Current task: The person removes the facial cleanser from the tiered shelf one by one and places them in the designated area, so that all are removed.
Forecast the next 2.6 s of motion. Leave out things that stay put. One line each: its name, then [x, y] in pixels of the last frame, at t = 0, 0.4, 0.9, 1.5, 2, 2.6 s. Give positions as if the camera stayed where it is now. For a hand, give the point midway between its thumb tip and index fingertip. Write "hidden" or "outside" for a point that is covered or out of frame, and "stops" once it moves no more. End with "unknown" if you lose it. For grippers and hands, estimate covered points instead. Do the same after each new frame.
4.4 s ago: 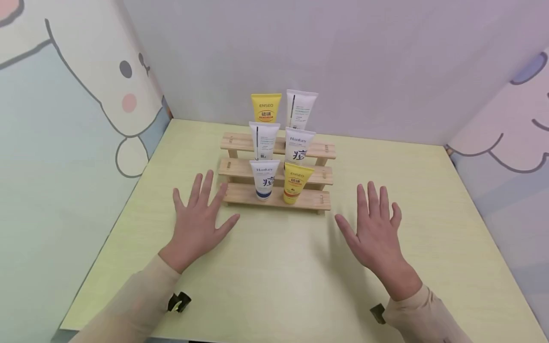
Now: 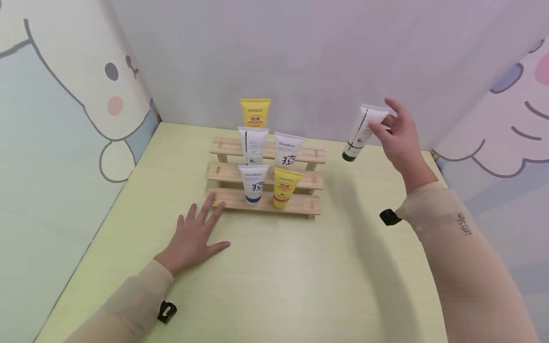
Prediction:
white cleanser tube with green cap: [362, 131] [350, 148] [344, 158] stops
right hand: [380, 108] [365, 127] [358, 140] [364, 141] [393, 114] [337, 91]

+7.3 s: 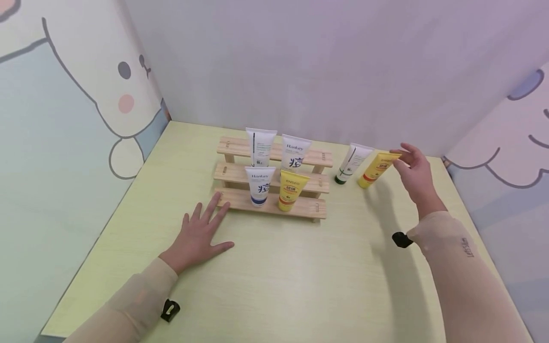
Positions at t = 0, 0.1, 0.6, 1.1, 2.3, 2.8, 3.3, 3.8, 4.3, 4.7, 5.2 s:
white cleanser tube with blue band: [294, 155] [294, 155] [294, 155] [294, 155] [300, 155] [355, 147] [410, 170] stops
right hand: [404, 149] [411, 146] [409, 129] [358, 129] [309, 133] [375, 116] [433, 146] [430, 154] [426, 157] [431, 156] [440, 131]

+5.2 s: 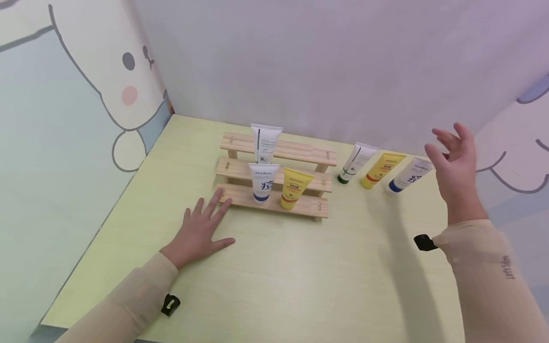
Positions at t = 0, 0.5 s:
right hand: [448, 133] [356, 125]

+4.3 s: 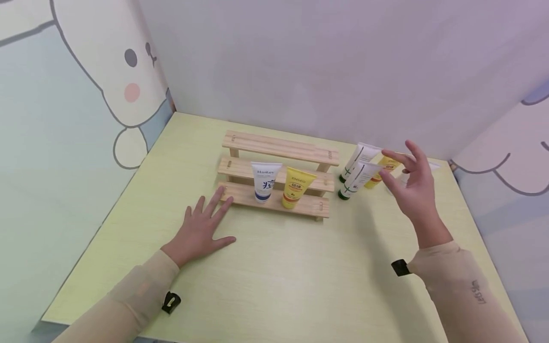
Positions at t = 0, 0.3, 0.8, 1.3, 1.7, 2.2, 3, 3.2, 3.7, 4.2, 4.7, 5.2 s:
yellow cleanser tube: [296, 189] [296, 189] [296, 189] [300, 189] [345, 187] [399, 185] [384, 185] stops
right hand: [397, 156] [352, 166] [305, 170] [310, 168] [362, 165] [423, 167] [405, 168] [402, 170] [407, 172] [414, 161] [323, 167] [277, 161]

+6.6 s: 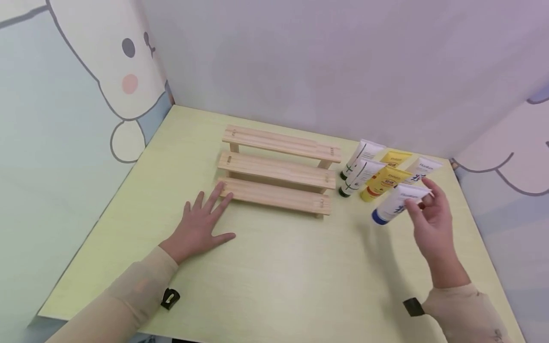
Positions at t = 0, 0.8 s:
white cleanser tube with blue band: [398, 203] [411, 189]
right hand: [419, 189] [434, 179]

